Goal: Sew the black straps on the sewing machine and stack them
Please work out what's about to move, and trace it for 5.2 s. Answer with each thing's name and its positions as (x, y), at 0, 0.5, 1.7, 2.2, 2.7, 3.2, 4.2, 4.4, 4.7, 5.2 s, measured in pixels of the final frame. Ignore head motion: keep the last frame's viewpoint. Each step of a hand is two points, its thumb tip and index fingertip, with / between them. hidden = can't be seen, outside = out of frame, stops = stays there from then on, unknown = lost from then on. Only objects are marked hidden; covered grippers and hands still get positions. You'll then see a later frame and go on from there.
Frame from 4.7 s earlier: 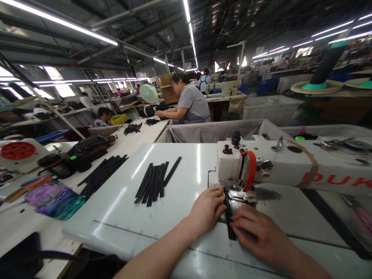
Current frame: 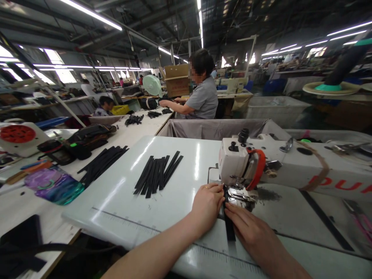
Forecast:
black fabric strap: (228, 218) (228, 213) (227, 196) (227, 195) (226, 195) (198, 189) hidden hidden hidden hidden
black fabric strap: (326, 220) (326, 220) (326, 220) (326, 220) (326, 220) (326, 220) (231, 232) stops
left hand: (224, 196)/(227, 197) (225, 193)/(226, 197) (226, 196)/(228, 198) (226, 197)/(227, 196) (222, 196)/(228, 195) (215, 184)/(213, 189) (227, 209)/(229, 201) stops
right hand: (238, 219)/(225, 210) (238, 217)/(226, 211) (237, 208)/(227, 197) (237, 208)/(227, 198) (238, 209)/(228, 199) (237, 210)/(227, 199) (234, 214)/(226, 205) stops

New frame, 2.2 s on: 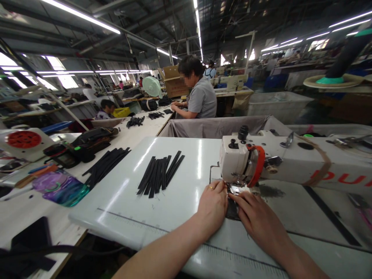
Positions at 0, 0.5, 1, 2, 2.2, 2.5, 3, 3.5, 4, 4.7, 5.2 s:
black fabric strap: (229, 193) (228, 192) (200, 187) hidden hidden hidden hidden hidden hidden hidden hidden
black fabric strap: (330, 215) (330, 215) (330, 215) (234, 229) (234, 228) (234, 229) (236, 229) (233, 215) (229, 199) (229, 194) (228, 193)
left hand: (229, 195)/(230, 194) (225, 194)/(230, 193) (217, 183)/(215, 187) (230, 207)/(231, 199) (230, 207)/(232, 201) (230, 207)/(232, 199) (229, 205)/(232, 198) (227, 199)/(234, 195) (227, 201)/(233, 197) (227, 199)/(230, 204) (227, 197)/(229, 202)
right hand: (240, 206)/(230, 195) (241, 206)/(231, 197) (240, 208)/(230, 197) (237, 211)/(229, 203) (237, 212)/(229, 203) (237, 213)/(229, 204) (238, 210)/(229, 202) (245, 215)/(234, 214) (245, 214)/(232, 213) (243, 211)/(230, 202) (243, 210)/(230, 200)

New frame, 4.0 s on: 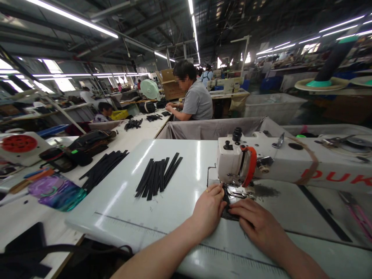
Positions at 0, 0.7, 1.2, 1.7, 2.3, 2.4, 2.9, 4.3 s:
black fabric strap: (226, 200) (226, 195) (225, 193) (210, 174) (184, 180) stops
black fabric strap: (323, 212) (323, 212) (323, 212) (323, 212) (276, 223) (249, 235) (228, 232) (229, 216)
left hand: (224, 202)/(230, 197) (224, 200)/(227, 205) (224, 198)/(226, 203) (231, 200)/(224, 187) (227, 202)/(226, 194) (241, 211)/(238, 202) (223, 199)/(226, 200) (223, 194)/(229, 199)
right hand: (241, 214)/(229, 214) (240, 211)/(227, 203) (239, 210)/(227, 201) (278, 202)/(274, 195) (276, 234)/(279, 237) unknown

